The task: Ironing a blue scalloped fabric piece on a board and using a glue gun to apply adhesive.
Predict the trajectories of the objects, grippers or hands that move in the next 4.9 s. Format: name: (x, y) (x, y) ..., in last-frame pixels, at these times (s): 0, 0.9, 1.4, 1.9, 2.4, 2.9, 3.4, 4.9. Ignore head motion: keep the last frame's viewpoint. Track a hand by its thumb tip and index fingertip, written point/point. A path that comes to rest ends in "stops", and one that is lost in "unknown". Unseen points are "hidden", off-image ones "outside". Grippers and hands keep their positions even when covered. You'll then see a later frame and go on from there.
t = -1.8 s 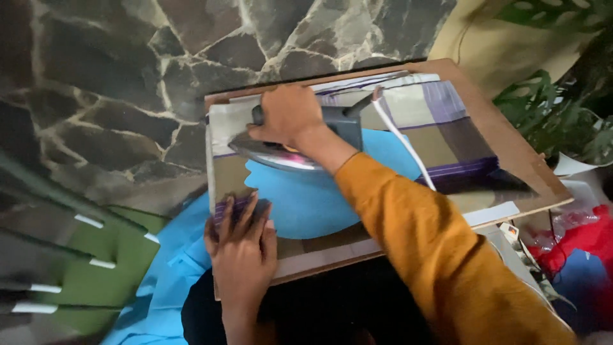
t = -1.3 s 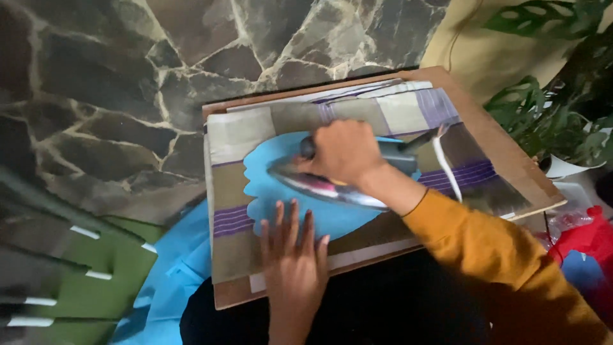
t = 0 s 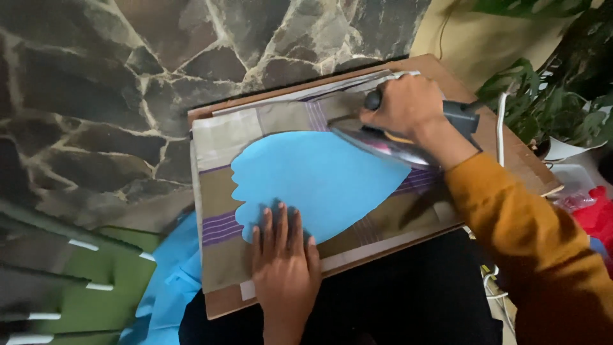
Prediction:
gray electric clothes iron: (407, 134) (418, 106) (418, 106) (418, 106) (418, 106) (408, 112) (383, 127) (303, 194)
blue scalloped fabric piece: (311, 184) (292, 187) (282, 169) (282, 94) (311, 188) (305, 190) stops
left hand: (311, 240)/(295, 214) (245, 153)/(235, 137) (224, 132)/(223, 126) (199, 142)/(212, 117) (274, 255)/(281, 243) (278, 268)/(265, 248) (265, 269)/(256, 264) (294, 274)/(282, 252)
right hand: (367, 108)/(395, 106) (314, 140)/(322, 135) (331, 123)/(340, 118) (383, 65)/(380, 60) (399, 186)/(390, 178) (389, 94)/(412, 81) (342, 107)/(375, 101) (256, 198)/(283, 176)

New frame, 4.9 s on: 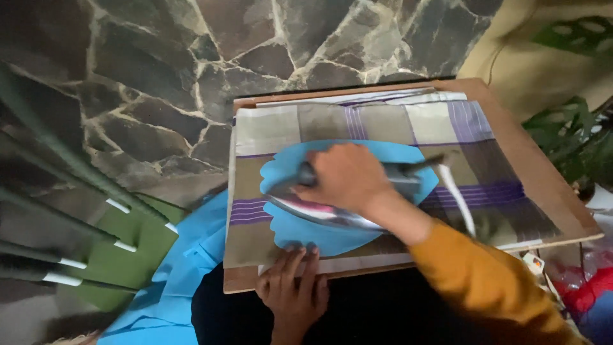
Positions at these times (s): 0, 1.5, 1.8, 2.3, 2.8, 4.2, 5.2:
gray electric clothes iron: (343, 196) (359, 210) (419, 197) (350, 225) (434, 186) (407, 198) (381, 202)
left hand: (323, 272)/(315, 249) (317, 283)/(308, 271) (319, 285)/(312, 271) (321, 289)/(304, 284) (321, 294)/(304, 281) (328, 275)/(316, 254) (325, 277)/(313, 254)
right hand: (299, 193)/(327, 175) (319, 229)/(339, 203) (385, 205)/(403, 184) (317, 242)/(334, 218) (398, 197)/(413, 179) (374, 206)/(390, 186) (346, 200)/(365, 182)

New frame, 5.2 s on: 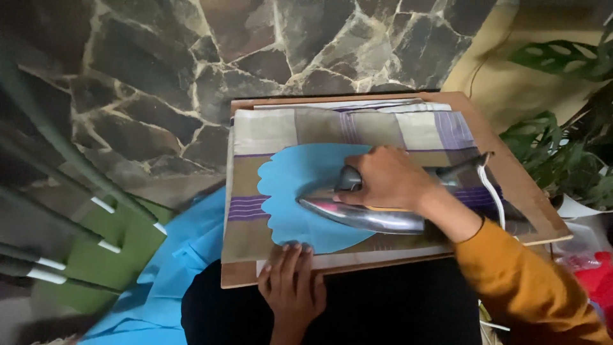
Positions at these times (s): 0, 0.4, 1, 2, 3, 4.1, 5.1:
gray electric clothes iron: (372, 199) (317, 165) (335, 199) (336, 221) (342, 236) (378, 213) (307, 168)
left hand: (317, 272)/(307, 249) (318, 270)/(309, 248) (318, 273)/(307, 252) (316, 278)/(309, 258) (317, 290)/(306, 276) (334, 307)/(338, 305) (323, 274)/(309, 248)
right hand: (340, 196)/(358, 180) (280, 149)/(303, 131) (297, 182)/(320, 167) (293, 209)/(315, 188) (292, 232)/(314, 201) (348, 224)/(352, 188) (269, 168)/(290, 147)

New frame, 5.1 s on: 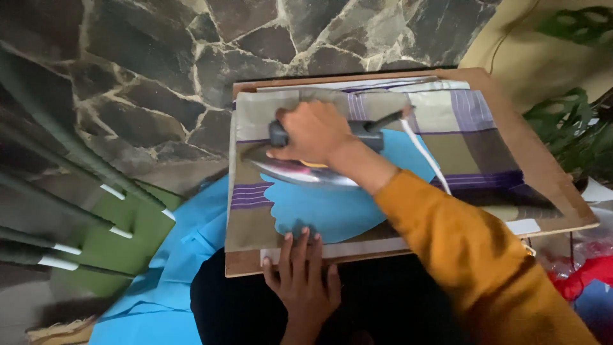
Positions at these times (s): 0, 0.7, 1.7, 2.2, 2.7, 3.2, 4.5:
gray electric clothes iron: (314, 153) (362, 200) (384, 206) (421, 191) (333, 158) (327, 144) (414, 183)
left hand: (332, 263)/(317, 237) (328, 269)/(317, 247) (322, 296)/(308, 283) (334, 266)/(322, 239) (331, 266)/(323, 241) (330, 266)/(321, 242) (322, 238)/(312, 217)
right hand: (274, 153)/(296, 131) (322, 205)/(336, 177) (355, 230)/(358, 198) (391, 205)/(397, 172) (297, 165)/(325, 143) (293, 145)/(315, 119) (392, 200)/(393, 174)

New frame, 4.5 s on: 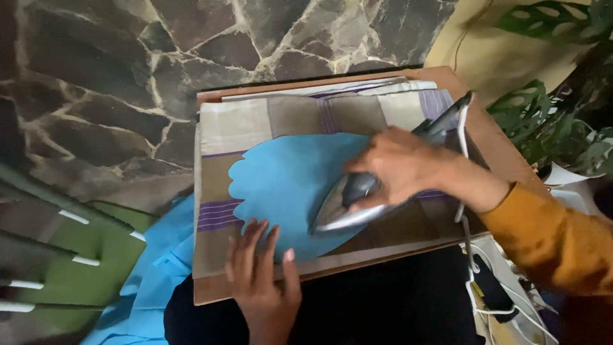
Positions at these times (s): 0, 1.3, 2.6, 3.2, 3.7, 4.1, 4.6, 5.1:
gray electric clothes iron: (378, 187) (311, 202) (334, 197) (298, 184) (297, 223) (319, 227) (335, 200) (280, 159)
left hand: (289, 252)/(276, 231) (227, 286)/(228, 275) (287, 274)/(275, 258) (281, 286)/(268, 264) (213, 303)/(216, 289) (214, 307)/(221, 296) (312, 286)/(289, 254) (312, 288)/(290, 255)
right hand: (358, 205)/(358, 179) (273, 211)/(290, 186) (298, 202)/(315, 176) (257, 188)/(278, 170) (257, 241)/(277, 208) (286, 251)/(299, 222) (301, 205)/(315, 180) (240, 160)/(265, 134)

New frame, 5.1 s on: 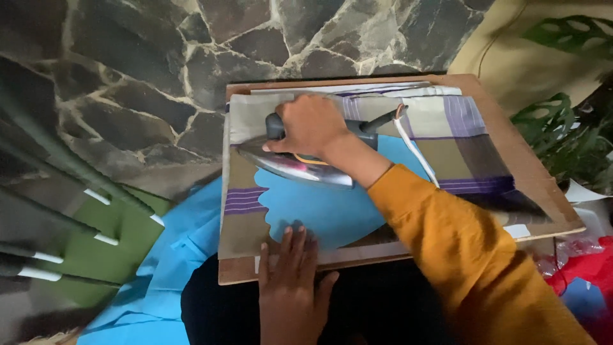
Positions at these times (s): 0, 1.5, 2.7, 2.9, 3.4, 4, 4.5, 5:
gray electric clothes iron: (308, 149) (402, 201) (340, 203) (361, 207) (340, 142) (339, 139) (409, 131) (436, 119)
left hand: (334, 275)/(315, 241) (305, 268)/(287, 237) (250, 260)/(243, 249) (264, 260)/(256, 247) (329, 262)/(317, 237) (325, 269)/(317, 239) (327, 269)/(317, 240) (319, 261)/(321, 244)
right hand: (270, 146)/(296, 123) (377, 219)/(389, 192) (315, 225)/(324, 197) (331, 225)/(338, 192) (304, 145)/(337, 128) (303, 147)/(337, 133) (374, 124)/(397, 110) (401, 112)/(421, 83)

